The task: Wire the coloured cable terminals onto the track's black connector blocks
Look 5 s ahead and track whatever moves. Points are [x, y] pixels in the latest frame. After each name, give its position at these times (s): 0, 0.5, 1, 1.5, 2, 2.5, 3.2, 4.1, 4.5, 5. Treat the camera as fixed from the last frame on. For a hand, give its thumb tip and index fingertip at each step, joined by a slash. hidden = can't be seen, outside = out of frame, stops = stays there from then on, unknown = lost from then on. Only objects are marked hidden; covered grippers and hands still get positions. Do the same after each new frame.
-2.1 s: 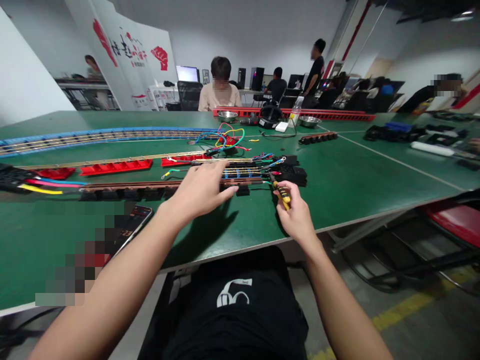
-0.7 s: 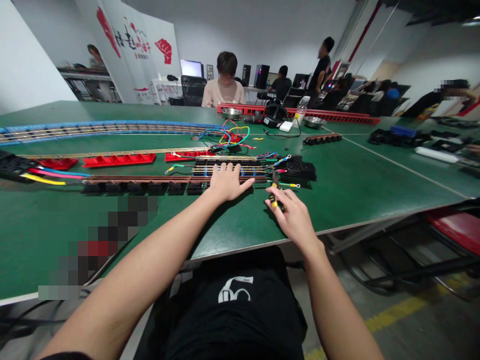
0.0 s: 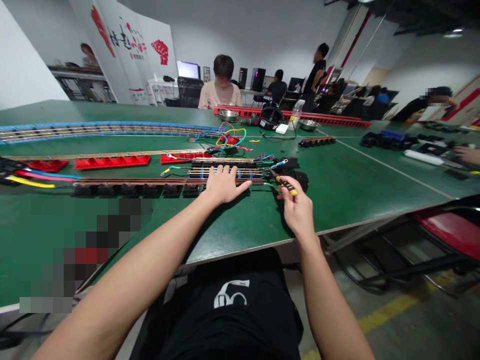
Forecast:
yellow-handled pliers: [284, 184] [277, 190] [274, 186] [275, 187] [278, 190] [279, 189] [307, 193] [282, 195] [275, 201] [275, 202]
right hand: [283, 188]/[279, 179] [275, 194]/[270, 183] [271, 205]/[263, 197] [272, 197]/[267, 187] [289, 183]/[285, 181] [290, 183]/[289, 183] [316, 191]/[308, 182] [280, 195]/[274, 189] [273, 217]/[262, 209] [268, 217]/[264, 207]

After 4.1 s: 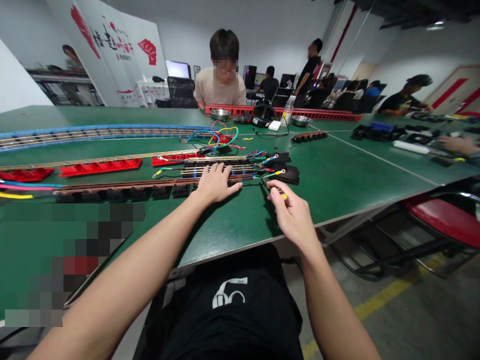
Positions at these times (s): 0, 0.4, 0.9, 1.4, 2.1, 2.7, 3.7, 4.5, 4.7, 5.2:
yellow-handled pliers: [275, 191] [268, 197] [268, 198] [270, 198] [281, 195] [277, 185] [274, 183] [269, 183] [269, 185] [269, 188]
black connector block with wires: [289, 174] [289, 174] [289, 174] [289, 174] [289, 174] [289, 174] [289, 174] [281, 148] [282, 149] [292, 168]
right hand: [272, 191]/[266, 185] [266, 213]/[256, 206] [262, 213]/[258, 204] [272, 188]/[274, 190] [303, 181]/[285, 180] [288, 177]/[276, 176] [275, 183]/[272, 178] [260, 202]/[252, 195] [260, 203]/[254, 201] [260, 195]/[259, 192]

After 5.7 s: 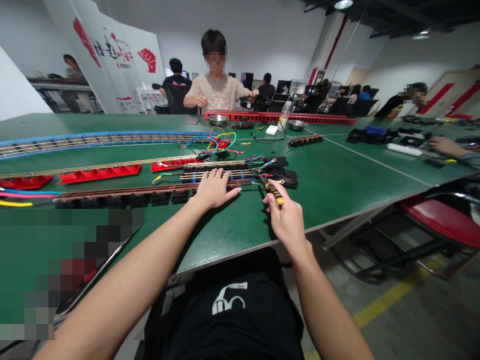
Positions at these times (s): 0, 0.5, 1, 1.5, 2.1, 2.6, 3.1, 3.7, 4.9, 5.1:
yellow-handled pliers: [273, 191] [268, 187] [268, 185] [270, 183] [266, 185] [266, 187] [268, 189] [270, 187] [286, 194] [285, 194]
right hand: [267, 194]/[268, 181] [265, 193]/[262, 179] [272, 189]/[270, 175] [272, 188]/[271, 177] [265, 199]/[260, 188] [262, 195]/[261, 183] [272, 188]/[267, 180] [279, 183]/[274, 181] [295, 189]/[287, 184] [293, 190]/[286, 185]

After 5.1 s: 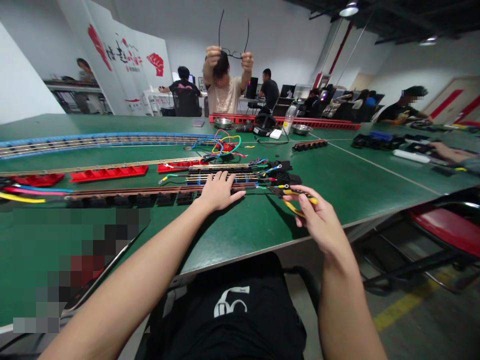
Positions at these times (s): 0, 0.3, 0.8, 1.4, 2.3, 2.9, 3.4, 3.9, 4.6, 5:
yellow-handled pliers: [289, 198] [287, 199] [279, 198] [277, 200] [272, 202] [270, 205] [264, 205] [268, 202] [278, 197] [271, 197]
right hand: [298, 194]/[290, 188] [295, 192]/[287, 188] [288, 194]/[278, 189] [283, 202]/[273, 194] [273, 214]/[269, 195] [270, 202]/[265, 206] [267, 200]/[268, 204] [281, 194]/[269, 204] [286, 184]/[273, 194] [268, 194]/[268, 201]

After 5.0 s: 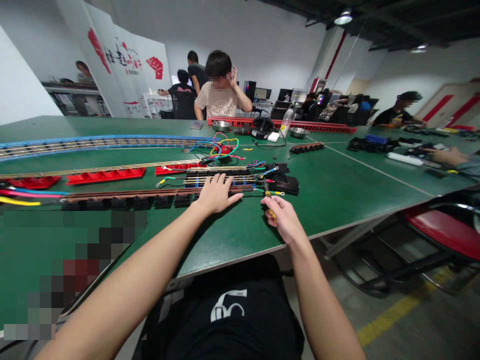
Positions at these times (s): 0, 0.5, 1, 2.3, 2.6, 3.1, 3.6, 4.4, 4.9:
yellow-handled pliers: [269, 200] [264, 196] [266, 195] [275, 198] [278, 198] [277, 195] [274, 192] [271, 191] [267, 193]
black connector block with wires: [287, 184] [287, 168] [287, 163] [290, 183] stops
right hand: [265, 197]/[265, 203] [257, 209]/[261, 209] [259, 211]/[262, 207] [281, 191]/[280, 192] [274, 197]/[271, 189] [273, 195]/[268, 186] [272, 196]/[271, 183] [269, 196]/[268, 182] [264, 207]/[259, 191]

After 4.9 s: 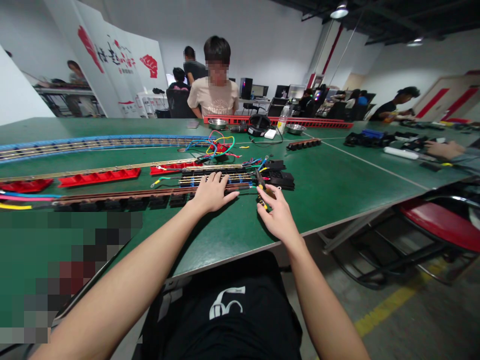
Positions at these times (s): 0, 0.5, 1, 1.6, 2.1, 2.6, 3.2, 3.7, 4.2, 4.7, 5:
yellow-handled pliers: [263, 190] [262, 190] [265, 190] [269, 189] [274, 190] [276, 173] [269, 169] [262, 168] stops
right hand: [260, 204]/[255, 188] [259, 203]/[254, 188] [272, 190]/[266, 184] [282, 185]/[276, 183] [272, 190]/[271, 181] [278, 168]/[274, 167] [268, 163]/[265, 165] [258, 169]/[258, 164] [255, 171]/[257, 165] [256, 172]/[257, 165] [256, 175]/[256, 165]

